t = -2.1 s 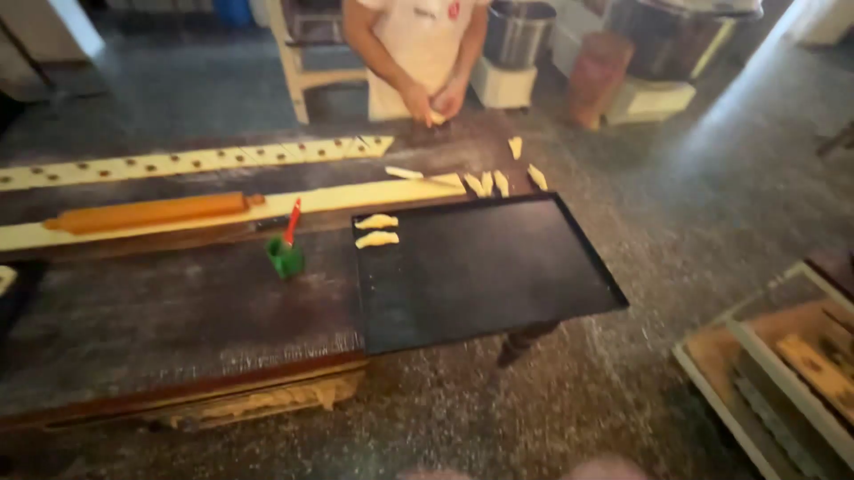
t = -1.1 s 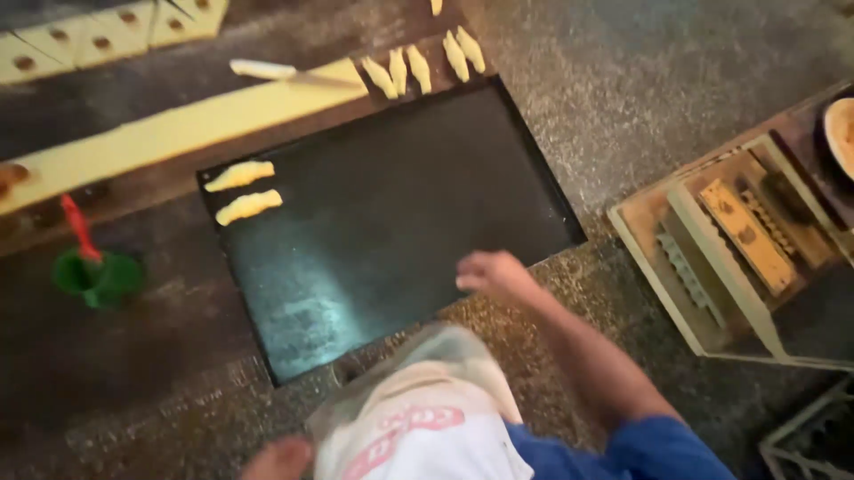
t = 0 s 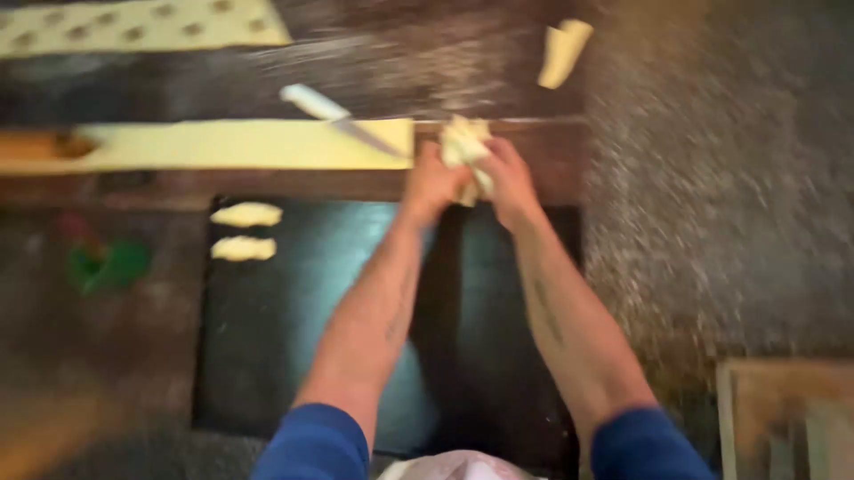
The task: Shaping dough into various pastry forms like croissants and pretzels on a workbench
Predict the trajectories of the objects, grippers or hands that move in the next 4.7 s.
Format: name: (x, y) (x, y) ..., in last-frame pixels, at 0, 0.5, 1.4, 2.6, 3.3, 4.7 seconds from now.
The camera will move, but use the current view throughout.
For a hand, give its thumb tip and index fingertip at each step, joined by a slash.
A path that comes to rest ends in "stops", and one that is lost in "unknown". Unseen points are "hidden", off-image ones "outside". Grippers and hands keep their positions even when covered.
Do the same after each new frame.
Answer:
rolled croissant dough: (451, 147) (290, 401) (198, 337) (220, 290) stops
rolled croissant dough: (467, 153) (371, 383) (368, 380) (368, 380) (293, 382) (217, 326)
rolled croissant dough: (474, 144) (372, 392) (392, 376) stops
rolled croissant dough: (458, 144) (457, 245) (456, 394) stops
rolled croissant dough: (480, 136) (393, 363) (454, 332) stops
left hand: (471, 174)/(454, 153) (311, 401)/(306, 368) (183, 338)/(192, 320) (188, 313)/(186, 286) (279, 368)/(301, 364) (187, 349)/(186, 323)
right hand: (472, 160)/(476, 142) (368, 413)/(388, 360) (214, 335)/(226, 322) (225, 323)/(241, 295) (303, 380)/(326, 363) (220, 365)/(233, 330)

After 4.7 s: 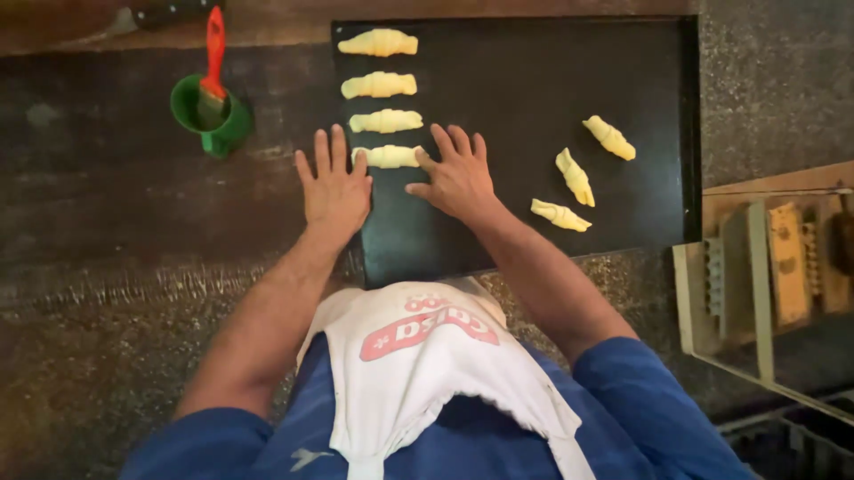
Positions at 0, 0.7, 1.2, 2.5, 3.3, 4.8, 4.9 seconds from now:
rolled croissant dough: (575, 176) (513, 187) (395, 195) stops
rolled croissant dough: (560, 215) (560, 215) (560, 215) (497, 215) (403, 222) (400, 228) (400, 228)
rolled croissant dough: (608, 136) (608, 136) (608, 136) (608, 136) (608, 136) (466, 215) (439, 249)
left hand: (371, 180)/(361, 154) (468, 200)/(463, 190) (372, 198)/(374, 188) (466, 238)/(458, 221) (375, 239)/(378, 236) (454, 246)/(440, 225) (435, 252)/(429, 240)
right hand: (411, 191)/(419, 154) (521, 189)/(516, 162) (421, 198)/(417, 190) (522, 219)/(522, 193) (426, 236)/(429, 230) (487, 216)/(491, 194) (466, 249)/(463, 228)

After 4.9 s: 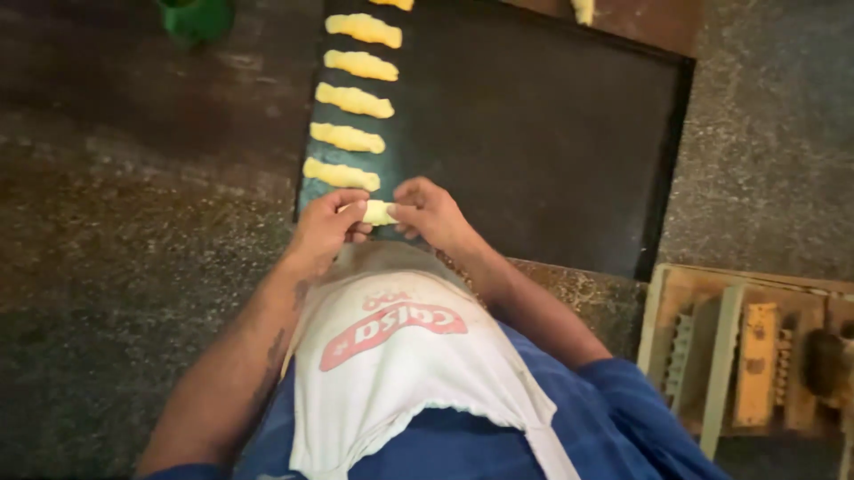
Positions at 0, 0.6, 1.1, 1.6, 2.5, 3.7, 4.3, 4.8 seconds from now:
rolled croissant dough: (378, 212) (338, 215) stops
rolled croissant dough: (583, 11) (583, 11) (583, 11) (583, 11) (583, 11) (583, 11) outside (448, 139)
left hand: (363, 203)/(363, 193) (304, 208)/(301, 209) (303, 207)/(296, 211) (310, 219)/(303, 206) (357, 16)/(329, 14) (459, 62)/(437, 33) (496, 136)/(487, 132) (473, 66)/(461, 81)
right hand: (394, 209)/(399, 190) (355, 219)/(355, 214) (350, 216)/(358, 219) (374, 223)/(380, 211) (437, 298)/(444, 295) (500, 281)/(505, 280) outside (491, 100)/(485, 106)

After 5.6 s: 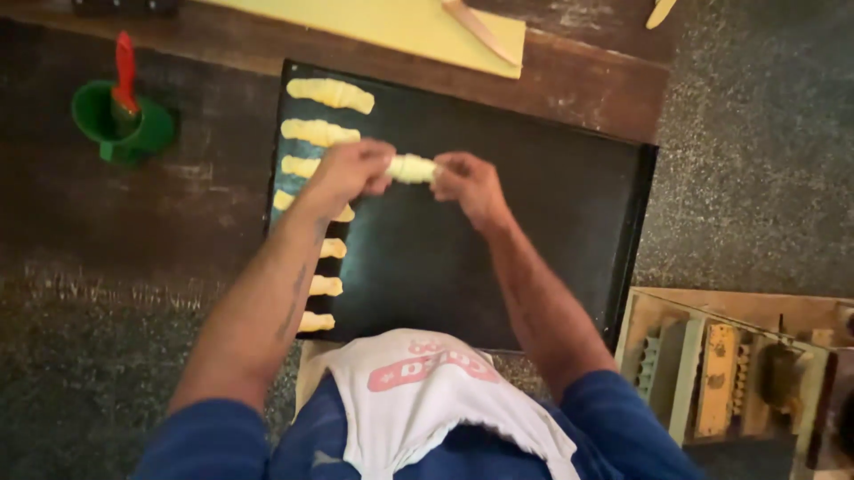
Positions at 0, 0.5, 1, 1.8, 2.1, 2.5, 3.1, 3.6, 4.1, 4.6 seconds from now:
rolled croissant dough: (411, 169) (424, 110) (416, 112) (408, 113) stops
left hand: (390, 159)/(391, 153) (402, 109)/(391, 113) (399, 137)/(381, 101) (378, 323)/(382, 341) (385, 354)/(376, 362) (325, 351)/(323, 342) (148, 444)/(155, 442) outside outside outside
right hand: (435, 173)/(439, 162) (441, 121)/(443, 110) (422, 149)/(438, 115) (518, 256)/(522, 248) (474, 366)/(472, 361) outside (288, 410)/(297, 396) (28, 385)/(40, 377) outside outside

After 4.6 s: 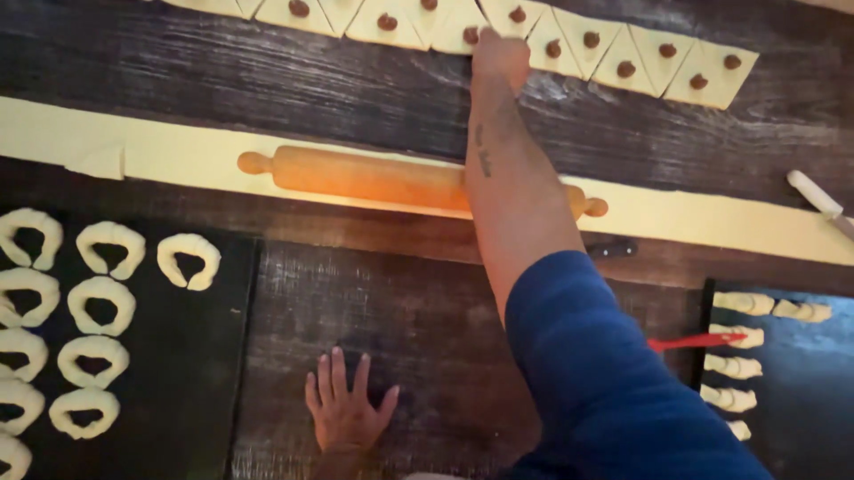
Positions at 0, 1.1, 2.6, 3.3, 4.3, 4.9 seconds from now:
dough triangle with filling: (466, 31) (400, 479) (401, 393) (397, 405) (399, 405) (396, 412)
left hand: (393, 386)/(366, 359) (404, 457)/(406, 457) (394, 360)/(406, 359) (386, 445)/(397, 423) (387, 422)/(385, 400) (390, 417)/(382, 402)
right hand: (487, 32)/(496, 48) outside (418, 382)/(418, 365) (401, 448)/(396, 429) (399, 450)/(405, 429) (409, 440)/(411, 415)

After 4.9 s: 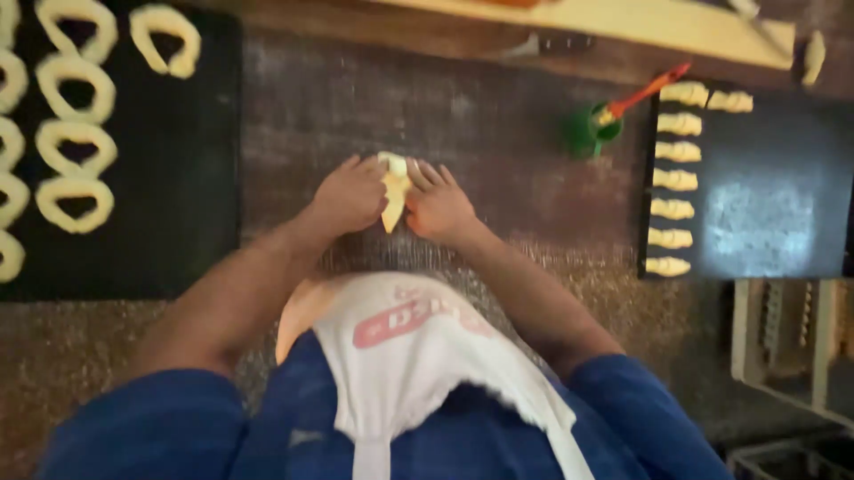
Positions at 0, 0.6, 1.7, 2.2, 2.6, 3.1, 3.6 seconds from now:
dough triangle with filling: (394, 184) (394, 168) (390, 170) (392, 174) (385, 171) (386, 155) (367, 180)
left hand: (388, 187)/(379, 179) (391, 167)/(374, 159) (385, 182)/(379, 146) (392, 175)/(378, 168) (364, 156)/(344, 126) (381, 180)/(385, 179) (351, 229)/(354, 228)
right hand: (408, 203)/(408, 180) (401, 171)/(420, 165) (394, 211)/(409, 151) (399, 171)/(407, 181) (385, 182)/(400, 155) (385, 154)/(387, 121) (354, 135)/(371, 98)

